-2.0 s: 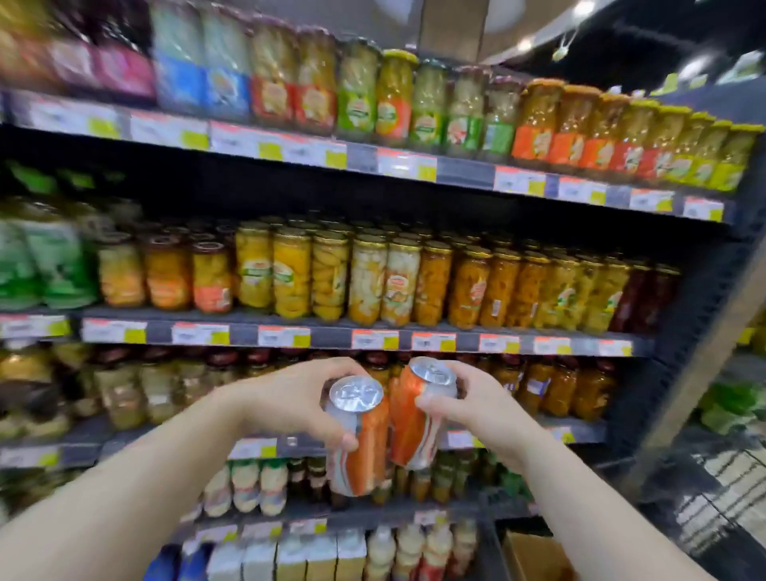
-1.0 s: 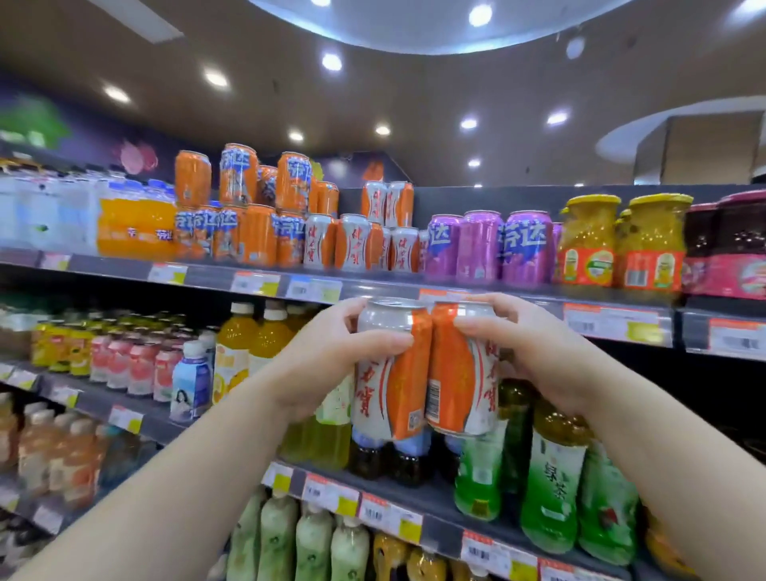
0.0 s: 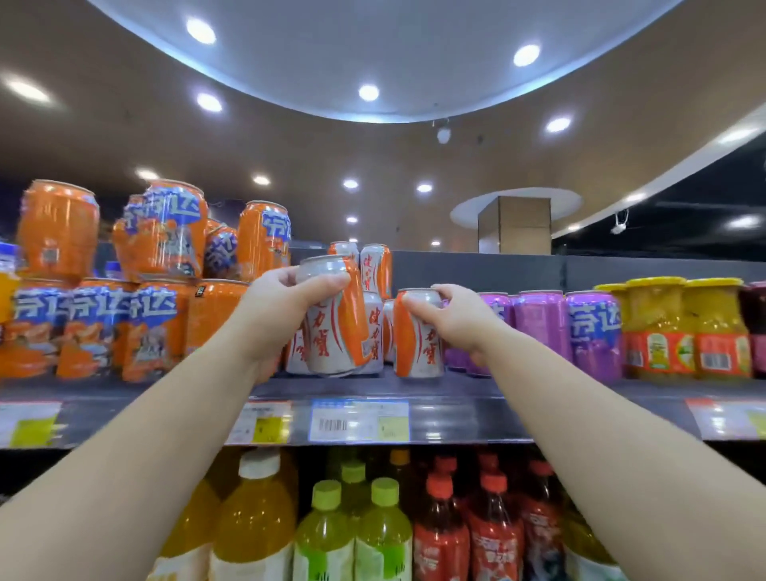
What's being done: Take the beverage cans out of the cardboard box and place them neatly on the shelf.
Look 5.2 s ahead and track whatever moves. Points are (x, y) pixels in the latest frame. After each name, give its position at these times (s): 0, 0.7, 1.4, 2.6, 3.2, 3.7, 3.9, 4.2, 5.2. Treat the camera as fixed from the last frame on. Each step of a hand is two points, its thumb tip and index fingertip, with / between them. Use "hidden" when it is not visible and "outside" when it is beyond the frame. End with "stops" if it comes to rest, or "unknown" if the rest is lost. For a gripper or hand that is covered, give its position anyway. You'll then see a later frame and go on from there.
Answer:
orange and silver soda can: (334, 315) (353, 330) (401, 333) (408, 332) stops
left hand: (346, 279)/(341, 281) (367, 296)/(354, 287) (388, 302)/(365, 291) (378, 361)/(384, 320) (615, 383)/(595, 336) outside outside unknown
right hand: (402, 296)/(419, 292) (406, 364)/(400, 337) (410, 340)/(423, 305) (394, 353)/(393, 335) (626, 394)/(593, 356) outside unknown

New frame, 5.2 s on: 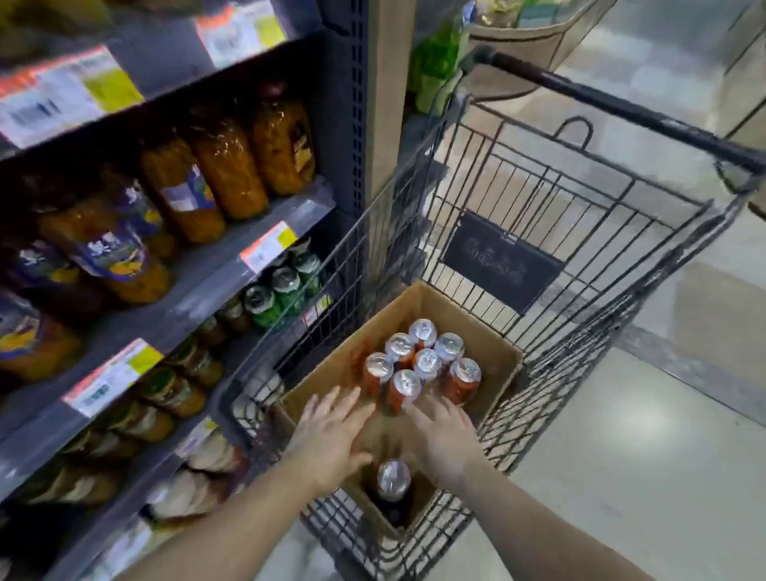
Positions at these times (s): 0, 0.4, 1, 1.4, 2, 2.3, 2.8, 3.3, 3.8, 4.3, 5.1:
orange and silver soda can: (403, 391) (403, 391) (403, 391) (404, 392) (389, 387) (327, 387) hidden hidden hidden hidden hidden
orange and silver soda can: (393, 484) (386, 478) (399, 443) (440, 408) (439, 393) (400, 405) hidden hidden hidden hidden hidden
left hand: (373, 448)/(374, 393) (358, 438)/(359, 389) (371, 406)/(370, 359) (409, 408)/(401, 360) (399, 415)/(395, 356) (341, 455)/(337, 358) unknown
right hand: (403, 448)/(402, 395) (390, 496)/(377, 433) (398, 471)/(400, 416) (428, 432)/(431, 373) (423, 420)/(435, 372) (382, 437)/(398, 361) unknown

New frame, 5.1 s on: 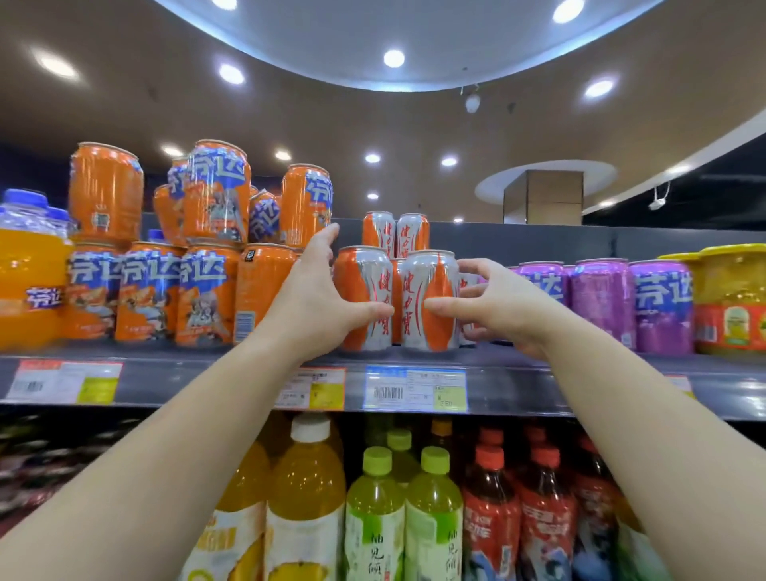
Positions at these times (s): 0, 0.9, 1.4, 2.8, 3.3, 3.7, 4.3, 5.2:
left hand: (389, 306)/(338, 220) (740, 404)/(687, 324) outside unknown
right hand: (428, 303)/(444, 267) (747, 380)/(750, 296) unknown

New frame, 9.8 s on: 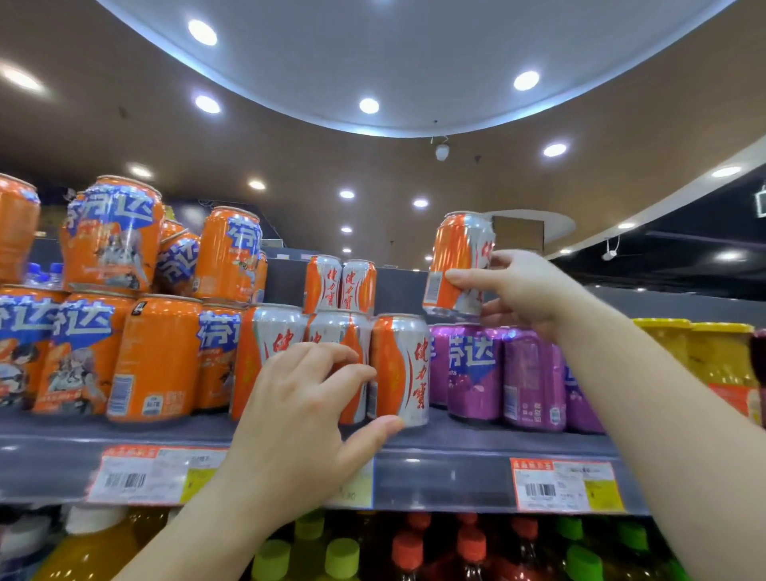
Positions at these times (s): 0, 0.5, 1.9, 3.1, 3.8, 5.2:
orange and silver soda can: (458, 266) (416, 268) (393, 276) stops
left hand: (397, 421)/(369, 384) (409, 401)/(384, 321) (406, 396)/(383, 317) (425, 364)/(393, 297) outside unknown
right hand: (447, 278)/(458, 266) (405, 279)/(420, 263) (386, 289)/(387, 281) (425, 295)/(439, 244) outside unknown

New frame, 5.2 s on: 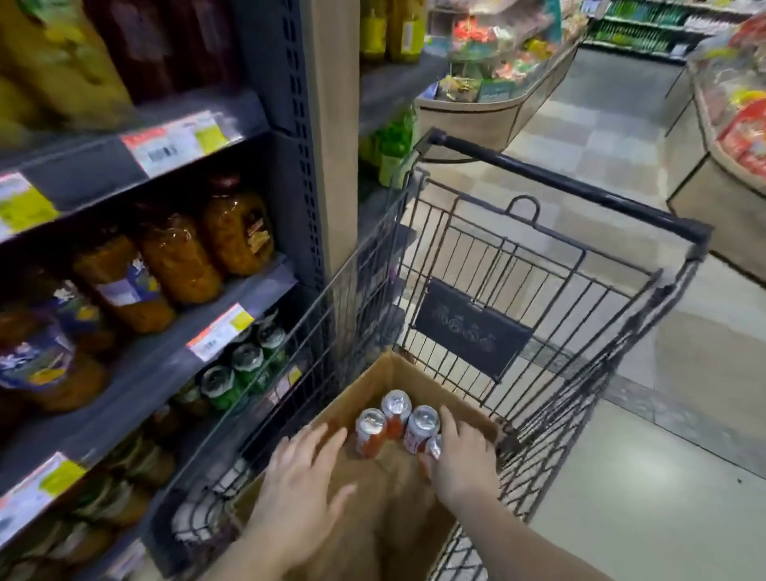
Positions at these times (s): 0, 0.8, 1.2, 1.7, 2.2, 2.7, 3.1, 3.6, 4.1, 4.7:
orange and silver soda can: (370, 431) (370, 431) (372, 428) (371, 430) (327, 422) hidden hidden hidden hidden hidden
orange and silver soda can: (433, 452) (435, 453) (433, 438) (424, 439) (379, 449) hidden hidden hidden hidden hidden
left hand: (355, 478)/(341, 419) (368, 462)/(356, 418) (381, 446)/(354, 404) (384, 443)/(357, 408) (342, 455)/(303, 382) unknown
right hand: (420, 446)/(446, 400) (437, 449)/(444, 441) (409, 438)/(437, 416) (407, 445)/(426, 406) (358, 477)/(386, 399) unknown

